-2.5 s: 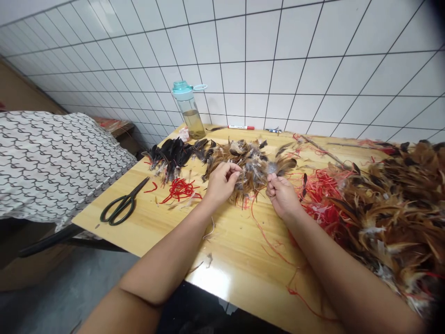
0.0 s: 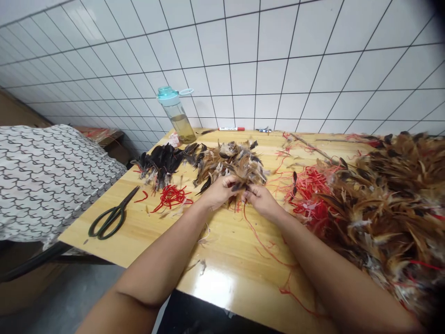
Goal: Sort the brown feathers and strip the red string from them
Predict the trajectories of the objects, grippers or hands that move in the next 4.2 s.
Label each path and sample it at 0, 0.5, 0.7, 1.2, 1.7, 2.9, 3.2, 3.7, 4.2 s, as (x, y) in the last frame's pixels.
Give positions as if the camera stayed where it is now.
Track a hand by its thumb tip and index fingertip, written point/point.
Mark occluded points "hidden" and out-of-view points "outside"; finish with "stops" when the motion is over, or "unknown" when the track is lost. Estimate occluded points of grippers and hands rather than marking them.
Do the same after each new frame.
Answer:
small bunch of brown feathers: (242, 184) (245, 178) (249, 176) (282, 158) (267, 164) (255, 174) (258, 167) (259, 167) (254, 171)
left hand: (248, 188)/(244, 191) (251, 184)/(244, 191) (247, 178)/(246, 181) (256, 169)/(259, 173) (242, 177)/(244, 179) (245, 181)/(243, 181) (233, 173)/(236, 173) (242, 172)/(243, 175) (244, 172)/(241, 170)
right hand: (240, 192)/(243, 200) (241, 188)/(240, 197) (248, 180)/(249, 190) (276, 165)/(273, 175) (261, 172)/(258, 178) (250, 184)/(250, 190) (256, 173)/(260, 182) (257, 172)/(258, 183) (252, 175)/(252, 185)

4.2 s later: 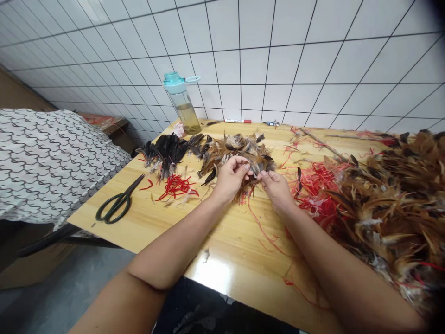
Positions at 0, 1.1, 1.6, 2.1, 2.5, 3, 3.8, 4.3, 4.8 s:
small bunch of brown feathers: (261, 164) (259, 165) (260, 167) (256, 169) (250, 171) (257, 166) (249, 170) (267, 162) (305, 144)
left hand: (251, 164)/(248, 162) (252, 165)/(248, 162) (253, 166)/(248, 163) (261, 174)/(256, 177) (261, 176)/(254, 179) (253, 167)/(250, 170) (260, 177)/(252, 178) (259, 163)/(260, 160) (273, 161)/(275, 162)
right hand: (259, 168)/(258, 179) (258, 170)/(255, 179) (254, 173)/(255, 181) (252, 176)/(255, 184) (249, 179)/(251, 186) (251, 178)/(252, 183) (248, 181)/(252, 185) (263, 166)/(264, 175) (296, 156)/(289, 165)

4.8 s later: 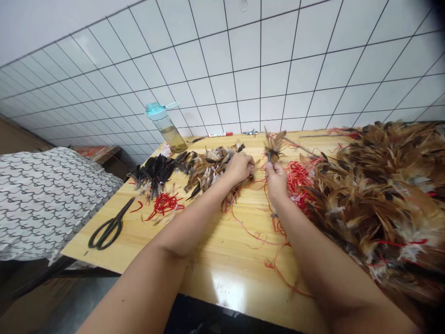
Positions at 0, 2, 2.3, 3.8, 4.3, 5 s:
small bunch of brown feathers: (273, 148) hidden (253, 162) (273, 152) (267, 154) (238, 171)
left hand: (251, 167)/(253, 168) (244, 165)/(248, 166) (230, 171)/(230, 168) (236, 168)/(242, 167) (242, 165)/(245, 166) (238, 177)/(235, 175)

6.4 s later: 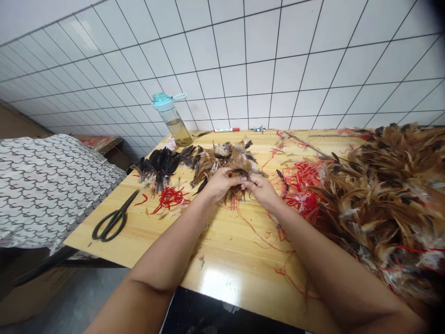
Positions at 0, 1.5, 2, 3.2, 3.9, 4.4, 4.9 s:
small bunch of brown feathers: (241, 173) (251, 164) (250, 167) (245, 173) (255, 161) (244, 173) (236, 179)
left hand: (250, 181)/(244, 181) (255, 174)/(248, 172) (253, 177)/(245, 175) (236, 184)/(237, 182) (233, 199)/(239, 198) (225, 189)/(228, 192) (227, 190)/(227, 192)
right hand: (242, 182)/(242, 189) (251, 173)/(253, 180) (248, 177)/(250, 183) (241, 178)/(245, 187) (252, 170)/(257, 177) (246, 176)/(248, 185) (243, 184)/(243, 191)

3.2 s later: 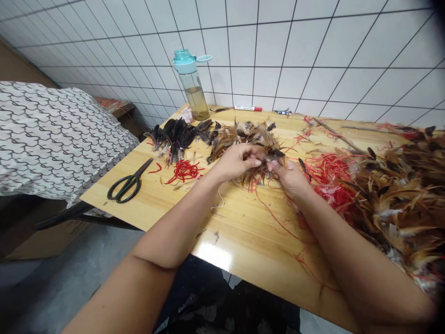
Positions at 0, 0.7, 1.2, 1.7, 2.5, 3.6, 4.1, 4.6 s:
small bunch of brown feathers: (273, 155) (286, 144) (271, 156) (260, 161) (258, 164) (260, 159) (292, 143) hidden
left hand: (262, 166)/(262, 164) (253, 182)/(259, 181) (247, 170)/(249, 173) (250, 171)/(249, 173) (250, 168)/(250, 168) (257, 165)/(254, 168) (259, 171)/(264, 172) (283, 179)/(282, 180)
right hand: (268, 161)/(270, 171) (282, 153)/(283, 163) (273, 159)/(273, 169) (266, 167)/(264, 175) (260, 171)/(263, 179) (257, 169)/(257, 175) (282, 153)/(276, 162) unknown

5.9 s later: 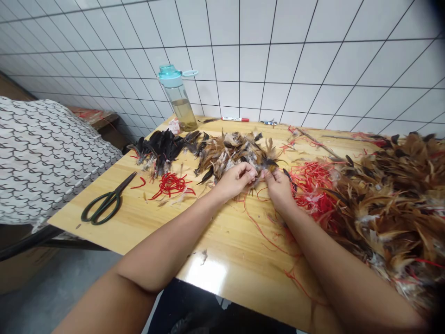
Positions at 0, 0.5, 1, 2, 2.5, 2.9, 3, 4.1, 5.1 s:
small bunch of brown feathers: (268, 161) (270, 158) (273, 156) (257, 170) (257, 172) (269, 159) (263, 162) (282, 152) (268, 161)
left hand: (258, 173)/(255, 176) (261, 189)/(260, 184) (258, 186)/(256, 186) (244, 176)/(250, 173) (250, 173)/(252, 172) (250, 169)/(251, 170) (258, 175)/(256, 173) (253, 178)/(252, 182) (235, 179)/(237, 182)

